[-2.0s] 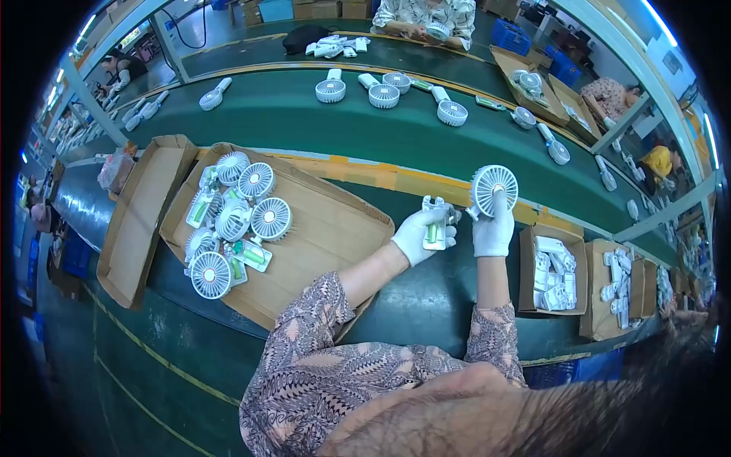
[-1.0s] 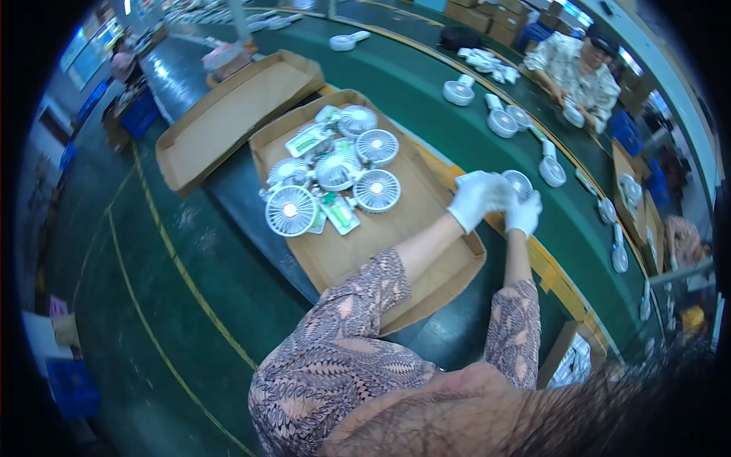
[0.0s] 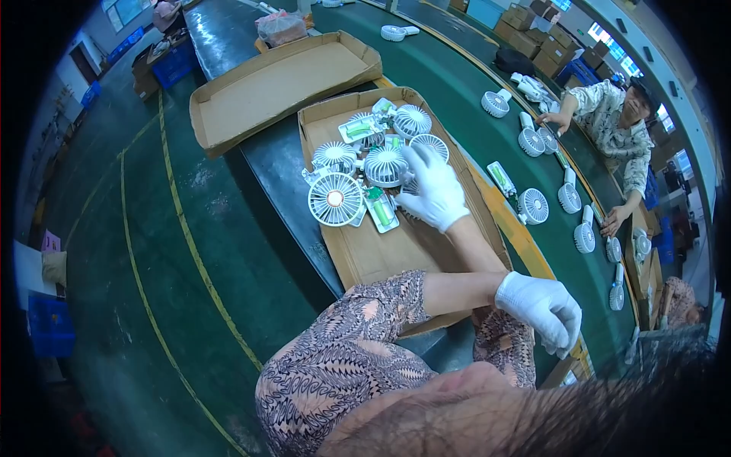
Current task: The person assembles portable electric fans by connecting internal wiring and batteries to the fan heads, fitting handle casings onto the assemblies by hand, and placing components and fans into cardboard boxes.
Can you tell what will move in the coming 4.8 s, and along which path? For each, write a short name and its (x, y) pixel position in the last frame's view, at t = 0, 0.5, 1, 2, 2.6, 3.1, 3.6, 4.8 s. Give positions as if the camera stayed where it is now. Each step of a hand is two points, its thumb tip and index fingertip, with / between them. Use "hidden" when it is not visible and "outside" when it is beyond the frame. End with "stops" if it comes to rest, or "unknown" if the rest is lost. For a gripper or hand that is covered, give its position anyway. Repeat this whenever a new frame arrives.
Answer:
white handheld fan: (386, 167) (412, 151) (624, 246) (598, 313) (585, 312) (571, 288) (565, 269) (556, 279)
left hand: (560, 347)/(564, 348) (568, 341)/(570, 344) (569, 273)/(575, 245) (548, 273)/(549, 287) (549, 329)/(552, 323) (555, 304)/(550, 311) (551, 286)/(550, 294) (552, 282)/(545, 301)
right hand: (405, 195)/(405, 152) (419, 158)/(428, 147) (633, 270)/(621, 241) (608, 332)/(608, 301) (581, 327)/(588, 305) (569, 306)/(568, 291) (550, 317)/(556, 306) (542, 310)/(546, 299)

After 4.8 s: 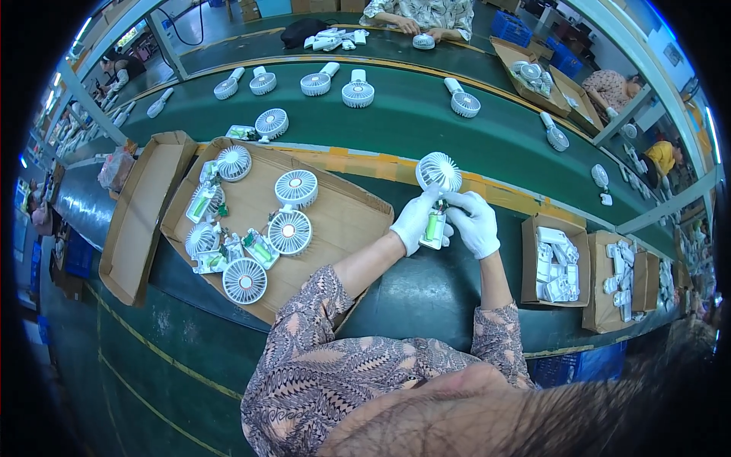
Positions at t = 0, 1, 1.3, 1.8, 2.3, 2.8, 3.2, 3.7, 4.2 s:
white handheld fan: (439, 176) (433, 189) (430, 189) (432, 191) (421, 185) (423, 185) (424, 185) (438, 171) (444, 171)
white plastic handle cover: hidden hidden hidden (548, 214) (470, 220) (443, 220) (440, 220) (444, 223) (445, 223)
left hand: (435, 182)/(449, 201) (437, 200)/(449, 209) (434, 199)/(448, 208) (443, 209)/(450, 212) (435, 202)/(441, 202) (422, 188)/(443, 193) (426, 191)/(442, 198) (452, 204)/(452, 200) (459, 209)/(455, 200)
right hand: (452, 211)/(447, 199) (551, 230)/(553, 230) (542, 236)/(544, 231) (552, 204)/(564, 205) (480, 235)/(482, 211) (445, 233)/(455, 219) (438, 229)/(448, 217) (455, 223)/(445, 222) (451, 225)/(442, 221)

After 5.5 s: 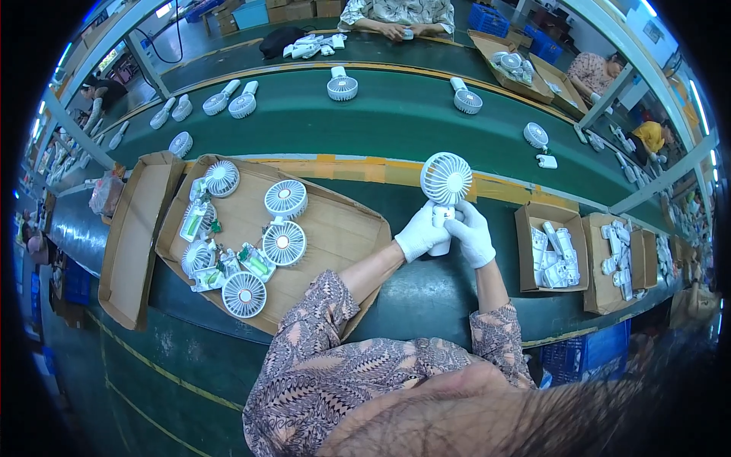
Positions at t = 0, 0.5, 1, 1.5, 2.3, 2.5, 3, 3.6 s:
white handheld fan: (445, 181) (453, 219) (428, 198) (336, 104) stops
white handheld fan: (286, 200) (286, 200) (286, 200) (286, 200) (293, 197) (285, 199) (458, 156) (483, 184)
white plastic handle cover: (441, 230) (421, 197) (400, 166) (322, 89) stops
left hand: (455, 229)/(453, 201) (437, 204)/(439, 192) (428, 198)/(433, 185) (433, 210)/(435, 209) (457, 224)/(463, 230) (444, 229)/(443, 223) (411, 163)/(443, 179) (416, 177)/(444, 191)
right hand: (447, 224)/(447, 203) (478, 200)/(458, 200) (458, 196)/(449, 197) (393, 150)/(391, 140) (304, 204)/(286, 186) (301, 205)/(280, 182) (451, 185)/(476, 147) (504, 183)/(501, 159)

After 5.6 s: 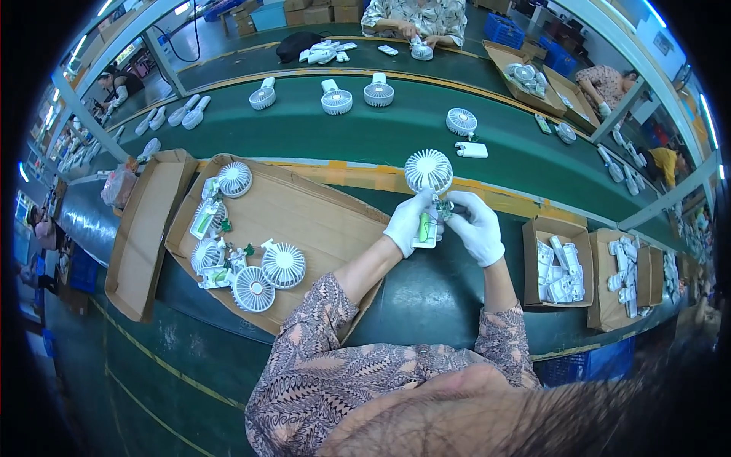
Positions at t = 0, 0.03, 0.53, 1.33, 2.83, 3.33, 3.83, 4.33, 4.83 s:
white handheld fan: (428, 174) (429, 174) (445, 187) (434, 188) (433, 194) (435, 195) (436, 197) (427, 193) (428, 196)
left hand: (428, 190)/(439, 203) (429, 192)/(439, 204) (437, 206)/(450, 208) (434, 208)/(443, 213) (430, 198)/(443, 212) (430, 202)/(442, 216) (441, 208)/(450, 220) (431, 205)/(441, 213) (441, 217)/(445, 217)
right hand: (451, 218)/(449, 195) (451, 218)/(448, 197) (443, 230)/(434, 216) (449, 217)/(448, 203) (445, 221)/(440, 212) (446, 221)/(439, 214) (449, 224)/(446, 216) (557, 266)/(570, 248) (571, 255)/(575, 244)

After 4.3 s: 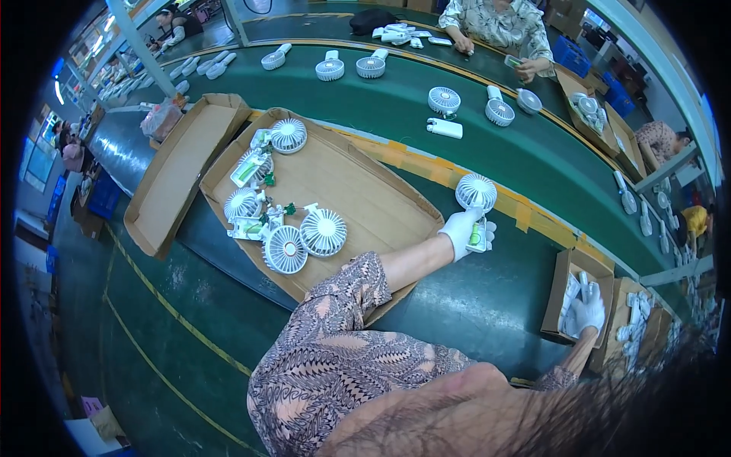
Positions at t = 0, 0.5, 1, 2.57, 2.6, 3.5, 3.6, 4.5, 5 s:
white handheld fan: (476, 194) (477, 198) (478, 197) (468, 193) (467, 193) (474, 186) (483, 184) (497, 188) (518, 219)
white plastic handle cover: hidden (597, 283) (511, 224) (510, 241) (506, 238) (481, 234) (486, 237) (488, 237) (494, 181)
left hand: (478, 207)/(486, 217) (485, 221)/(488, 222) (484, 216)/(488, 222) (477, 204)/(484, 215) (473, 199)/(483, 213) (487, 215)/(488, 214) (494, 215)/(495, 214) (500, 229)/(500, 218) (498, 225)/(500, 207)
right hand: (579, 298)/(595, 284) (595, 291)/(601, 281) (512, 235)/(522, 209) (508, 256)/(524, 240) (501, 252)/(519, 237) (486, 245)/(494, 236) (508, 242)/(506, 239) (492, 243)/(483, 233) (524, 237)/(503, 233)

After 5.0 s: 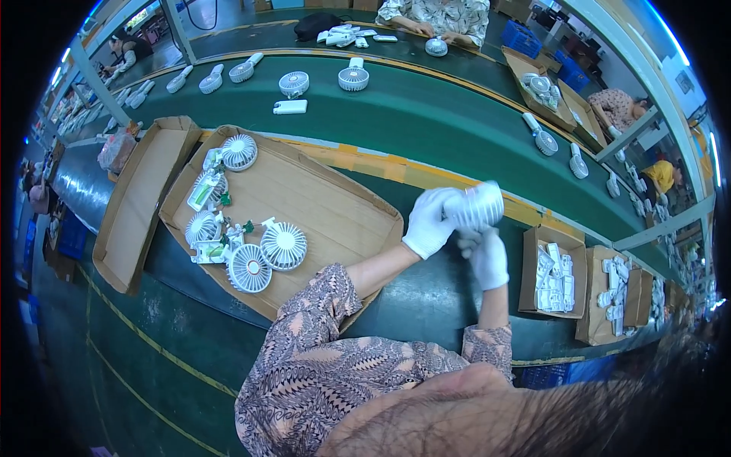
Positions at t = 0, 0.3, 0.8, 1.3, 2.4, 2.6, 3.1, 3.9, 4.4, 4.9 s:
white handheld fan: (477, 207) (467, 241) (449, 129) (419, 114) stops
white handheld fan: (283, 246) (283, 246) (283, 246) (282, 250) (495, 214) (494, 214) (543, 214) (457, 204) (466, 233) (454, 231)
white handheld fan: (294, 85) (294, 85) (294, 85) (294, 85) (294, 85) (294, 85) (294, 85) (294, 85) (294, 85) (242, 89)
white plastic handle cover: (450, 171) (448, 145) (445, 111) (419, 94) stops
left hand: (459, 214)/(458, 196) (456, 214)/(460, 205) (445, 190)/(454, 175) (479, 227)/(490, 216) (492, 254)/(480, 188) (489, 254)/(480, 196) (486, 240)/(494, 235) (335, 100)/(323, 93) (243, 106)/(234, 87) (236, 110)/(237, 106)
right hand: (487, 222)/(465, 221) (486, 228)/(469, 223) (458, 135)/(463, 129) (295, 266)/(260, 240) (538, 252)/(521, 186) (494, 245)/(508, 193) (542, 252)/(542, 211) (460, 221)/(461, 203) (454, 241)/(477, 223) (449, 240)/(472, 220)

